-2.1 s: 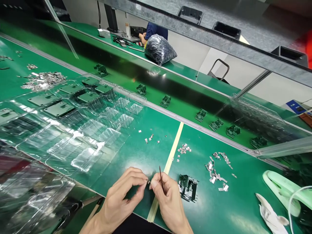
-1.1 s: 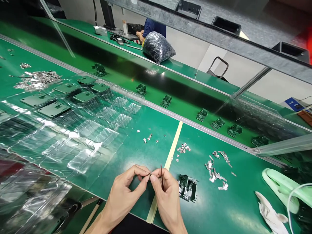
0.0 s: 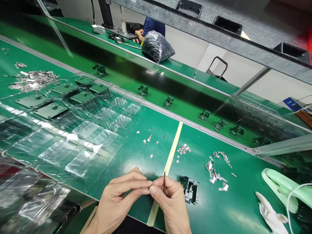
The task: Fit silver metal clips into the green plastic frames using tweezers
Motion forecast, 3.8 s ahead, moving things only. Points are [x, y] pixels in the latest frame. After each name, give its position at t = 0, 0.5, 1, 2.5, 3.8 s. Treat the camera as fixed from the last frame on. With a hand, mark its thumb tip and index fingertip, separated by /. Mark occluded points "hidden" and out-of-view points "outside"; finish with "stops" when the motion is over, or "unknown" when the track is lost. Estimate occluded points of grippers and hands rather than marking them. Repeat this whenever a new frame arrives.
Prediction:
thin dark tweezers: [164, 183] [183, 211] [208, 203] [202, 207] outside
green plastic frame: [189, 190] [189, 190] [190, 197] [190, 211] outside
small silver metal clip: [150, 188] [169, 223] [196, 196] hidden hidden
left hand: [147, 188]/[155, 188] [164, 219]/[172, 224] [184, 192]/[189, 177] [187, 206]/[200, 188] outside
right hand: [151, 185]/[150, 189] [173, 220]/[170, 224] [202, 197]/[196, 199] [194, 202]/[194, 211] outside

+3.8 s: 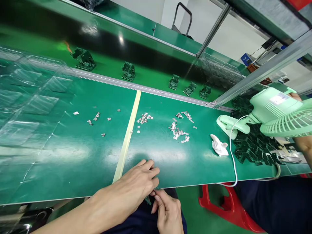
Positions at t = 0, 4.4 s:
right hand: [157, 195]/[149, 198] [174, 131]/[173, 129]

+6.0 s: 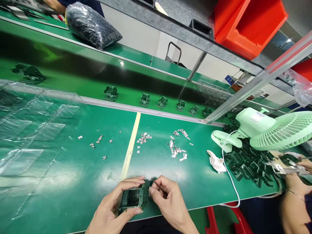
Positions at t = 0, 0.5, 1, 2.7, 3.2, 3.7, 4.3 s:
thin dark tweezers: [159, 187] [157, 189] [155, 187] [144, 185] [147, 184] [150, 184] [149, 180]
green plastic frame: [135, 197] [134, 201] [129, 195] [128, 183] [128, 183] [134, 196] [140, 187]
long silver metal clip: [150, 188] [149, 192] [143, 192] [129, 177] hidden hidden hidden
small silver metal clip: hidden hidden hidden [133, 193] [131, 232] [142, 186] hidden
left hand: [140, 203]/[139, 188] [141, 208]/[141, 191] [133, 196]/[132, 186] [128, 204]/[135, 195] [129, 215]/[127, 202] [142, 202]/[140, 176] [144, 198]/[141, 169]
right hand: [150, 187]/[154, 195] [148, 189]/[156, 197] [157, 190]/[148, 194] [129, 187]/[140, 192] [128, 221]/[137, 222] [146, 187]/[143, 191] [152, 178]/[148, 182]

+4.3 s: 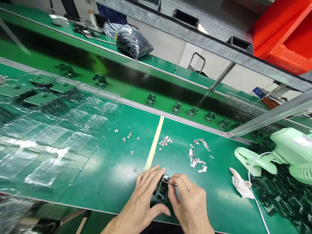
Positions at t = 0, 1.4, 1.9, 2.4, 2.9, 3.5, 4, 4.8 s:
thin dark tweezers: [170, 184] [175, 205] [177, 186] [173, 184] [175, 189] [180, 190] [171, 226] [168, 229]
green plastic frame: [162, 189] [164, 182] [161, 187] [162, 191] [164, 192] [167, 193] [166, 223] [164, 225]
small silver metal clip: hidden [166, 208] [171, 185] hidden hidden hidden hidden hidden
left hand: [162, 200]/[164, 171] [158, 203]/[164, 200] [160, 183]/[167, 169] [162, 186]/[169, 172] [163, 187]/[171, 170] [167, 199]/[177, 173] [152, 209]/[173, 210] [153, 220]/[173, 216]
right hand: [173, 183]/[169, 186] [169, 201]/[168, 209] [176, 187]/[173, 190] [173, 185]/[170, 191] [171, 185]/[169, 190] [173, 184]/[175, 194] [175, 233]/outside outside/[161, 232]

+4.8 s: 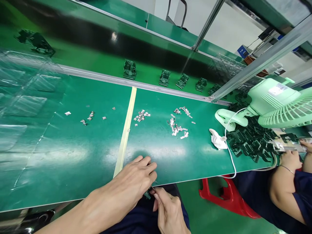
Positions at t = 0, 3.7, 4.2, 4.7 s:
long silver metal clip: hidden [184, 138] [159, 168] [158, 181]
right hand: [157, 195]/[148, 195] [189, 139]/[185, 138] [162, 164]/[167, 168] [158, 176]/[159, 180]

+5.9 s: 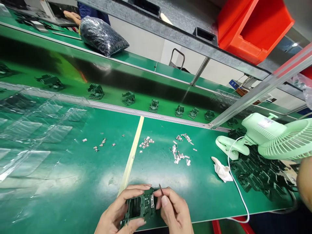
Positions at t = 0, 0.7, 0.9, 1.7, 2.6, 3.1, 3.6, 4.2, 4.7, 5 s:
thin dark tweezers: [161, 190] hidden hidden [134, 157] [155, 191] [153, 193] [154, 186] [164, 191] [154, 200] [146, 209]
green plastic frame: [140, 205] [135, 203] [134, 202] [130, 196] [131, 194] [139, 206] [144, 195] [143, 188] stops
long silver metal clip: [152, 201] [148, 203] [147, 201] [137, 184] hidden hidden hidden hidden hidden hidden
left hand: [141, 214]/[143, 197] [135, 203]/[139, 187] [135, 201]/[138, 186] [138, 207]/[129, 176] [142, 208]/[134, 176] [147, 210]/[146, 180] [151, 206]/[148, 175] [116, 144]/[117, 149] [118, 161]/[119, 164] [122, 173]/[122, 185]
right hand: [161, 197]/[154, 200] [155, 210]/[144, 201] [153, 207]/[144, 201] [138, 156]/[136, 159] [152, 196]/[152, 204] [154, 194]/[152, 199] [157, 185]/[154, 190] [161, 188]/[156, 193] [155, 197]/[149, 202] [148, 200]/[141, 204]

